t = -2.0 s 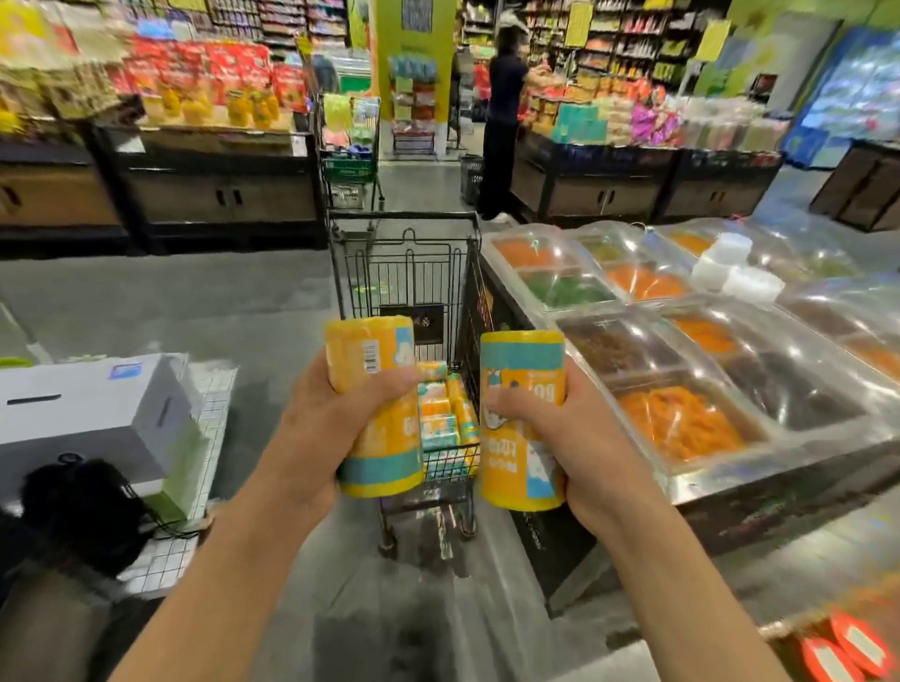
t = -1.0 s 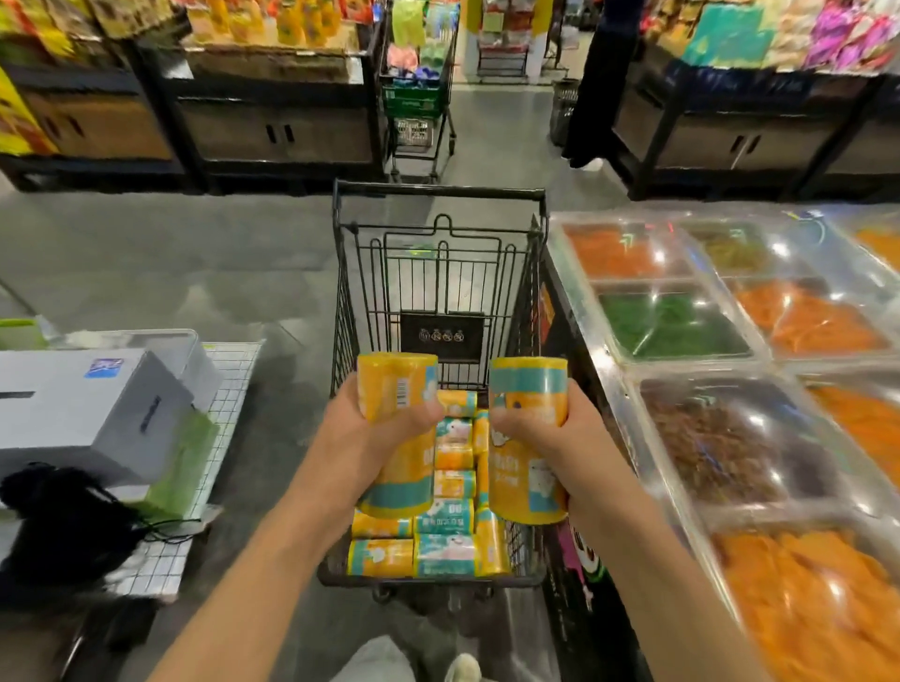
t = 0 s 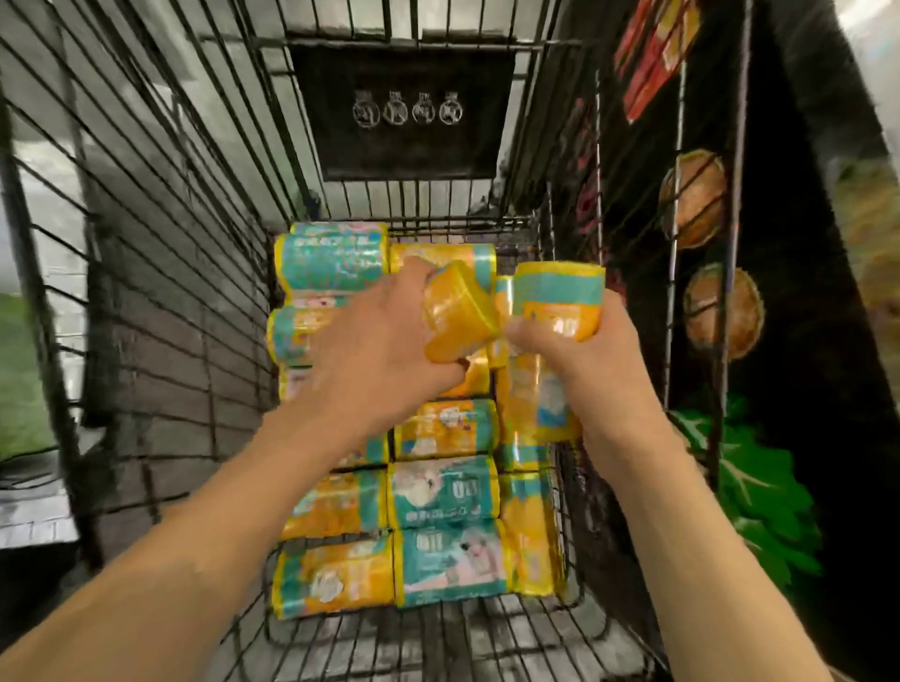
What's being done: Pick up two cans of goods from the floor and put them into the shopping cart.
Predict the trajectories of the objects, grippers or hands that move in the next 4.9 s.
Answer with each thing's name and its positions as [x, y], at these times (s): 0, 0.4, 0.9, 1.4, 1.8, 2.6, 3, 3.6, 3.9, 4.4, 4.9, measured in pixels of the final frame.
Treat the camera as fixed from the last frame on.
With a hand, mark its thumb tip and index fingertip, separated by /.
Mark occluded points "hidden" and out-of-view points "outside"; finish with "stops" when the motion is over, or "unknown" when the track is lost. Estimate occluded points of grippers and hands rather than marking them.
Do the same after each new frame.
orange can with teal band: [447, 312] [464, 316] [448, 333] [447, 326] [452, 330] [439, 351] [439, 351] [439, 351] hidden hidden hidden
orange can with teal band: [548, 352] [550, 321] [530, 314] [522, 298] [524, 299] [526, 302] [526, 302] [526, 302] hidden hidden hidden
left hand: [465, 365]/[433, 280] [463, 356]/[469, 276] [445, 361]/[455, 287] [454, 357]/[453, 283] [479, 366]/[463, 284] [423, 379]/[393, 292] outside/[243, 440] unknown
right hand: [501, 338]/[546, 302] [513, 300]/[555, 291] [492, 296]/[569, 278] [491, 280]/[569, 262] [503, 292]/[563, 266] [526, 350]/[549, 296] outside/[896, 560] unknown

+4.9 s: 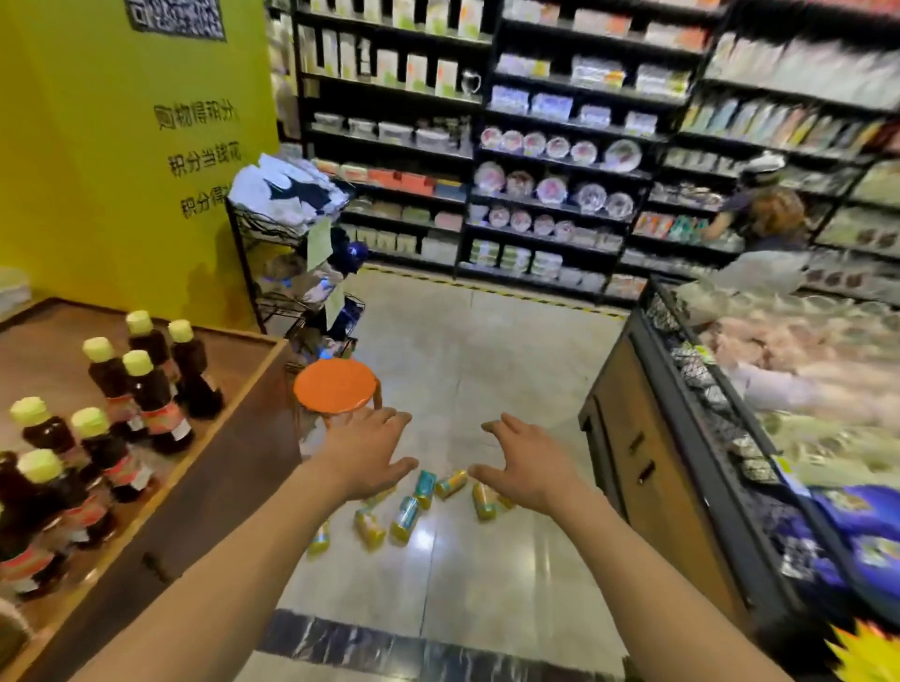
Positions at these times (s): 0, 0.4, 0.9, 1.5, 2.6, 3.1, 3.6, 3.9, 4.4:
teal can with yellow rims: [506, 498] [506, 498] [506, 498] [506, 498] [514, 494] [521, 495] [519, 517] [520, 513] [528, 511]
left hand: [418, 457]/[408, 410] [441, 400]/[438, 369] [477, 358]/[471, 339] [483, 404]/[480, 393] [477, 482]/[478, 467] [472, 483]/[472, 470] [475, 489]/[478, 475] [475, 494]/[484, 478] [479, 507]/[498, 504]
right hand: [468, 465]/[486, 424] [488, 401]/[508, 375] [514, 363]/[526, 349] [503, 416]/[512, 407] [506, 506]/[501, 483] [505, 508]/[509, 488] [498, 499]/[517, 499] [501, 493]/[517, 501] [514, 491]/[523, 496]

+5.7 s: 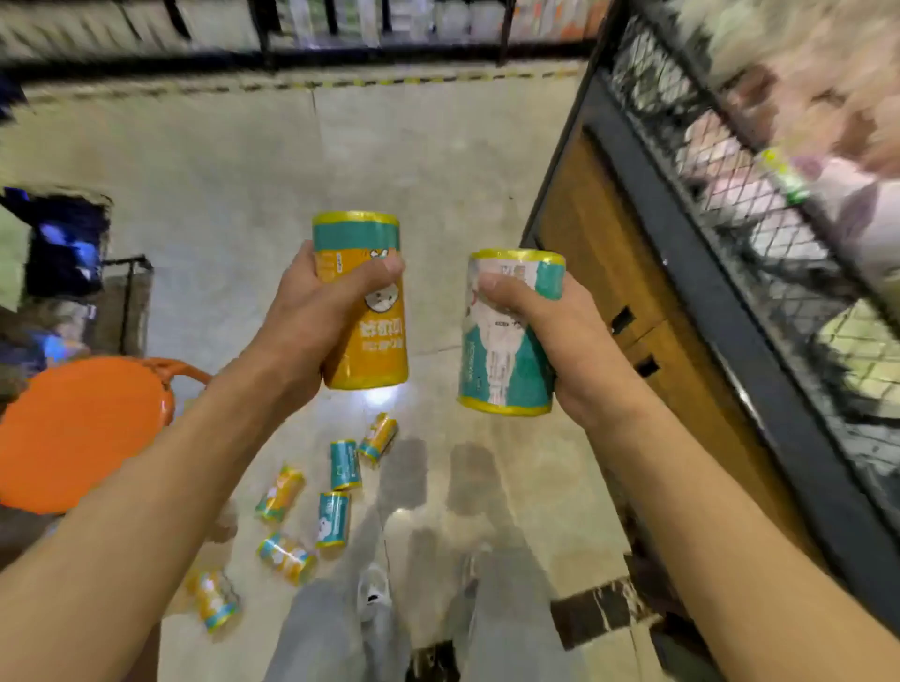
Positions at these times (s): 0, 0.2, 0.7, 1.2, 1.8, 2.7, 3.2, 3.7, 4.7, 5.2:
teal can with yellow rims: [510, 332] [724, 191] hidden hidden hidden hidden hidden hidden hidden hidden
orange can with teal band: [361, 300] [413, 73] hidden hidden hidden hidden hidden hidden hidden hidden
left hand: [404, 271]/[377, 254] outside/[453, 6] unknown
right hand: [478, 290]/[491, 289] [665, 80]/[679, 96] unknown

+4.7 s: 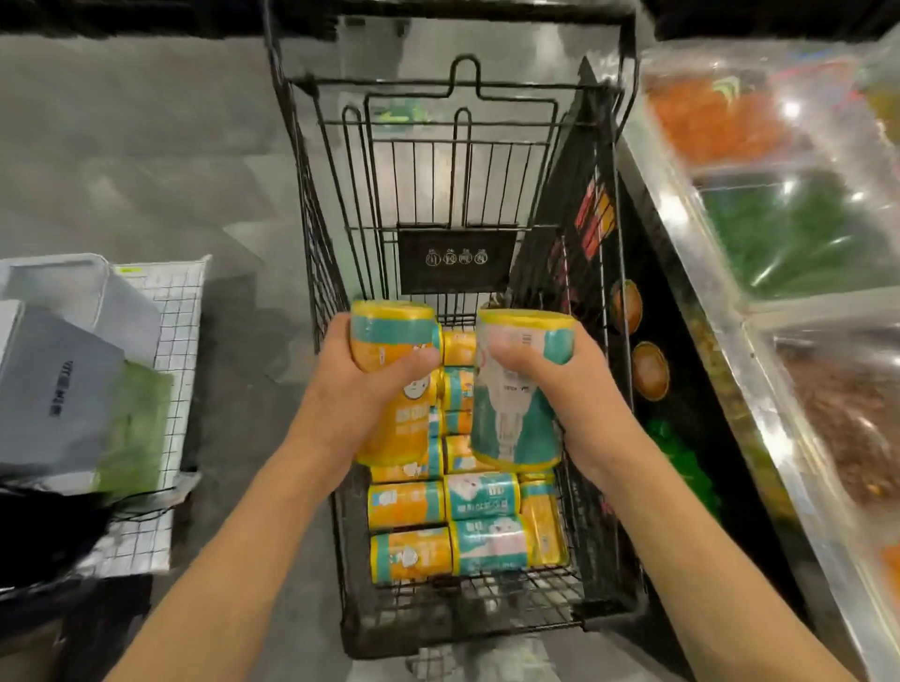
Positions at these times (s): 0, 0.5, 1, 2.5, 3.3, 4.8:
teal can with yellow rims: [520, 389] [490, 418] [500, 412] [475, 430] [475, 430] hidden
orange can with teal band: [395, 382] [409, 410] [413, 421] [412, 438] hidden hidden
left hand: [437, 360]/[397, 324] [439, 397]/[408, 376] [429, 447]/[435, 395] [428, 428]/[426, 383] [654, 523]/[695, 407] unknown
right hand: [488, 350]/[510, 329] [463, 398]/[481, 378] [471, 407]/[494, 375] [476, 423]/[473, 373] [813, 636]/[867, 527] unknown

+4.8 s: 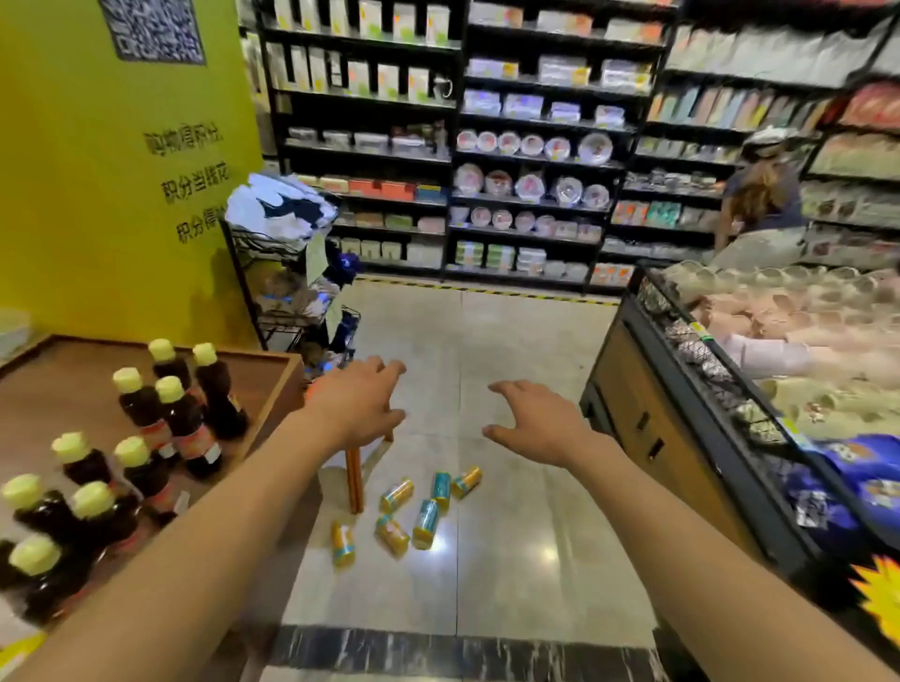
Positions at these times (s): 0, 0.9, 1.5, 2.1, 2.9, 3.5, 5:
orange can with teal band: [467, 481] [467, 481] [467, 481] [467, 481] [468, 483] [483, 475] [488, 279]
teal can with yellow rims: [442, 489] [442, 489] [442, 489] [442, 489] [442, 489] [441, 490] [437, 284]
left hand: [407, 409]/[404, 363] [479, 315]/[474, 298] [457, 395]/[453, 384] [445, 469]/[440, 453] [438, 474]/[439, 458] [431, 491]/[456, 490] [449, 275]/[428, 276]
right hand: [481, 426]/[492, 381] [506, 313]/[508, 294] [496, 384]/[496, 370] [473, 470]/[467, 452] [465, 500]/[458, 482] [471, 476]/[479, 466] [475, 266]/[476, 270]

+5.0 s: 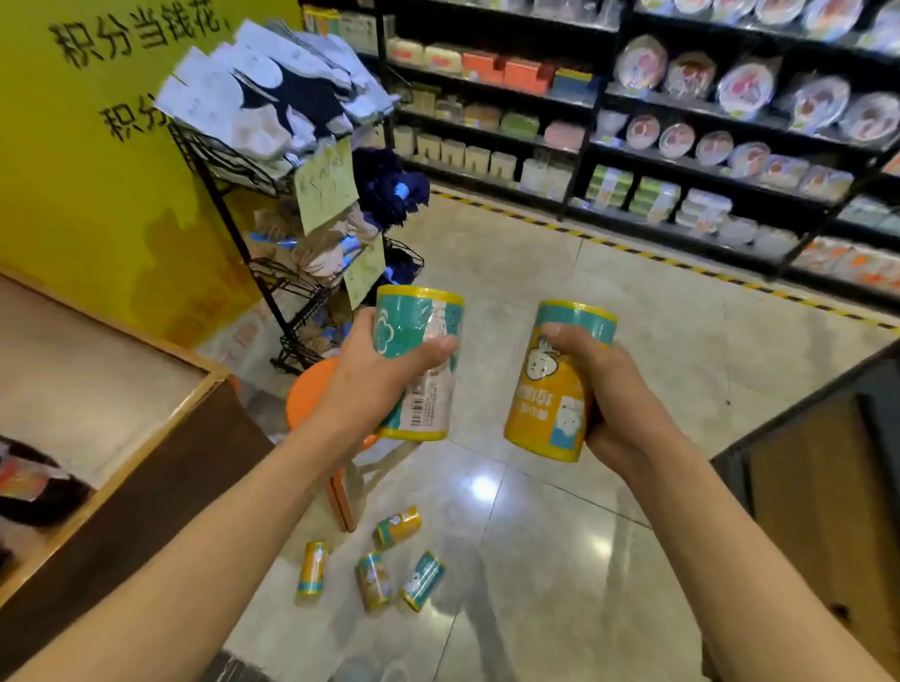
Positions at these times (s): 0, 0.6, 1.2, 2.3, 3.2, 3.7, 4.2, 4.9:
orange can with teal band: [560, 380] [468, 335] hidden hidden hidden hidden hidden hidden
teal can with yellow rims: [418, 363] outside hidden hidden hidden hidden hidden hidden
left hand: [454, 347]/[414, 324] [70, 345]/outside unknown
right hand: [532, 339]/[537, 340] [316, 208]/[301, 214] unknown

